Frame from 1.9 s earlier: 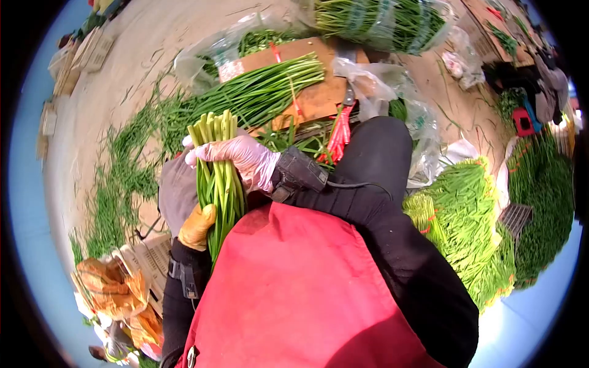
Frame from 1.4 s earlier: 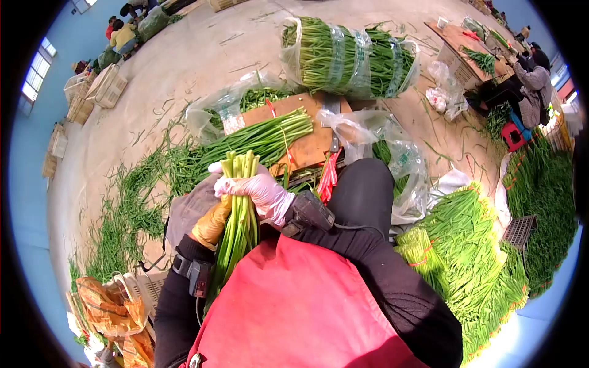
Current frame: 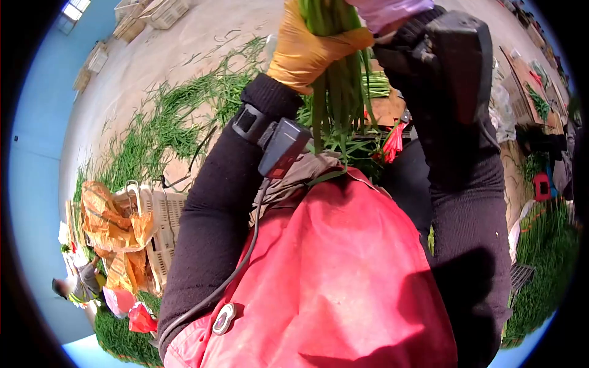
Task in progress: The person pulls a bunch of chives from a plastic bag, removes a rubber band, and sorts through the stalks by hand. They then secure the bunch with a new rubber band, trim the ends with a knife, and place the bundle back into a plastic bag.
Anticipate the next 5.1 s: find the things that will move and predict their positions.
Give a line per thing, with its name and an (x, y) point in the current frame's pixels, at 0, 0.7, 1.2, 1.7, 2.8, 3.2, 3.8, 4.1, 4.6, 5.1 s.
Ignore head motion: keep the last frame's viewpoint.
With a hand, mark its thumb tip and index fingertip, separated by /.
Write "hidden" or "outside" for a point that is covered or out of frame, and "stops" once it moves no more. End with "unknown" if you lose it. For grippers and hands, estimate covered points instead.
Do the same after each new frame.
bunch of green chives: (335, 46) (277, 40) (249, 47) (238, 56) (312, 38) (322, 41) (339, 77) (340, 74) (341, 77) (359, 77)
left hand: (361, 34)/(337, 6) (200, 22)/(206, 20) (179, 51)/(187, 47) (176, 33)/(184, 31) (325, 44)/(325, 23) (326, 49)/(329, 24) (354, 94)/(360, 60) (356, 91)/(359, 57) (357, 94)/(356, 60) (359, 92)/(363, 59)
right hand: outside (435, 2)/outside (419, 71)/(412, 64) (413, 83)/(407, 77) (353, 104)/(355, 104) (334, 152)/(336, 154) (373, 83)/(370, 82) (382, 55)/(378, 57) (380, 66)/(379, 65) (471, 93)/(464, 92)

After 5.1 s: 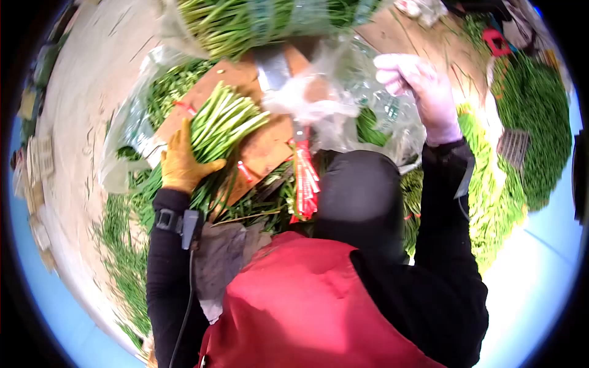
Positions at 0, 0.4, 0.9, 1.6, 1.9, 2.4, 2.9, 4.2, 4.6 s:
bunch of green chives: (202, 143) (224, 127) stops
bunch of green chives: hidden hidden (366, 80) (333, 87) (329, 87) (347, 98) (351, 93) (368, 107) (411, 104)
clear plastic bag with green print: (354, 106) (354, 106) (336, 51) (319, 44) (319, 43) (325, 38) (345, 29) (363, 74) (380, 106)
left hand: (219, 166)/(186, 118) (280, 120)/(284, 79) outside outside outside outside outside (275, 66)/(274, 60) (296, 82)/(293, 76)
right hand: (397, 68)/(379, 67) (366, 131)/(363, 119) (377, 66)/(371, 59) (339, 49)/(338, 40) (336, 53)/(334, 45) (343, 53)/(340, 46) (343, 62)/(338, 51) (362, 97)/(365, 92) (410, 89)/(406, 77)

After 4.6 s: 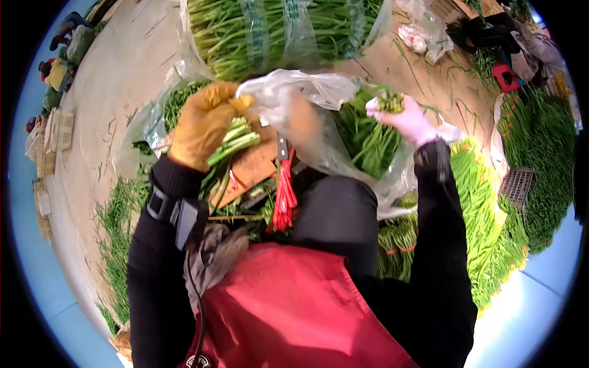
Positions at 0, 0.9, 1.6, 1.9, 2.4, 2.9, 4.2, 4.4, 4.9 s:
bunch of green chives: (375, 129) (384, 194) (436, 201) (481, 180) (523, 176) outside (235, 336) (237, 306) (195, 272)
clear plastic bag with green print: (327, 124) (328, 157) (324, 146) stops
left hand: (250, 102)/(252, 98) (282, 162)/(281, 113) (334, 172)/(338, 150) (332, 223)/(341, 188) (217, 226)/(222, 191) outside (182, 338)/(250, 314) (230, 357)/(247, 305) (160, 308)/(152, 292)
right hand: (376, 115)/(374, 104) (406, 194)/(397, 173) (506, 168)/(510, 139) (554, 163)/(559, 138) unknown

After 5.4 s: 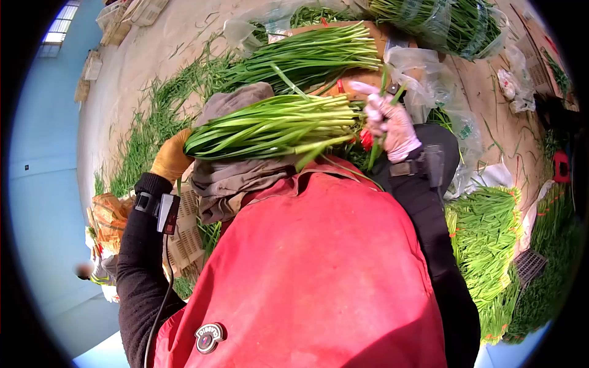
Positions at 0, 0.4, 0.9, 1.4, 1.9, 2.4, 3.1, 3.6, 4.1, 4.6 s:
bunch of green chives: (267, 127) (250, 123) (247, 124) (246, 130) (244, 130) (240, 130) stops
left hand: (199, 149)/(202, 137) (197, 158)/(196, 141) (194, 164)/(192, 147) (191, 161)/(190, 145) (189, 162)/(187, 147) (188, 164)/(184, 146) (188, 179)/(192, 159) (182, 166)/(184, 157) (184, 168)/(186, 160) (188, 163)/(189, 156)
right hand: (379, 95)/(360, 87) (332, 132)/(332, 118) (347, 122)/(354, 123) (298, 122)/(294, 114) (329, 113)/(337, 113) (293, 123)/(297, 119) (322, 131)/(322, 121) (287, 117)/(278, 121) (323, 134)/(325, 132) (267, 117)/(266, 114)

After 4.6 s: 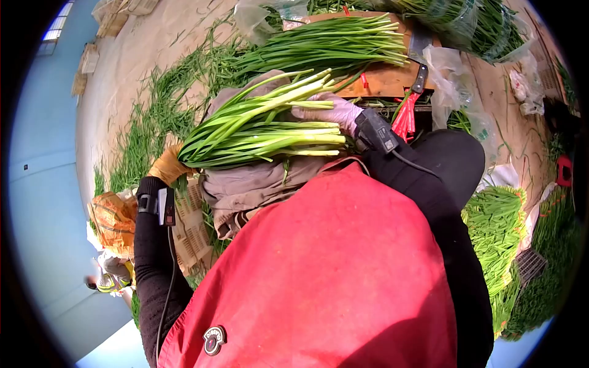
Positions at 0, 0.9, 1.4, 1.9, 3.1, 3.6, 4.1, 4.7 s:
bunch of green chives: (253, 127) (253, 125) (254, 129) (253, 132) (253, 127) (258, 122) (253, 118) (240, 112)
left hand: (199, 165)/(199, 157) (198, 161)/(200, 154) (197, 160)/(199, 151) (194, 158)/(198, 147) (193, 138)/(196, 134) (197, 163)/(197, 155) (198, 175)/(196, 165) (202, 188)/(204, 182)
right hand: (295, 117)/(291, 112) (306, 100)/(300, 97) (395, 74)/(376, 73) (295, 86)/(286, 83) (355, 122)/(345, 117) (351, 124)/(343, 124) (350, 112)/(342, 111) (337, 133)/(336, 118)

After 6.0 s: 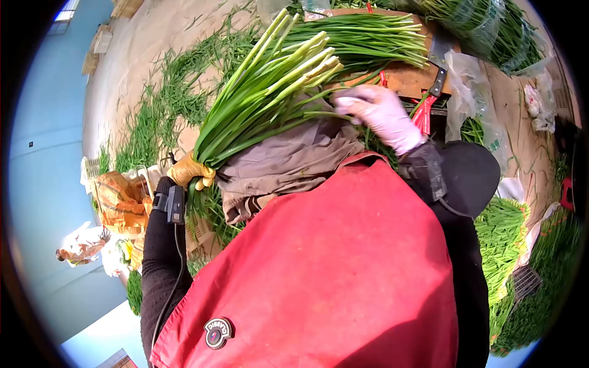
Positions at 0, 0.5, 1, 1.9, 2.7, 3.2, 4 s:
right hand: (339, 104)/(339, 107) (345, 122)/(344, 136) (377, 120)/(373, 106) (308, 125)/(303, 117) (352, 126)/(349, 98) (385, 108)/(381, 105) (388, 109)/(383, 109)

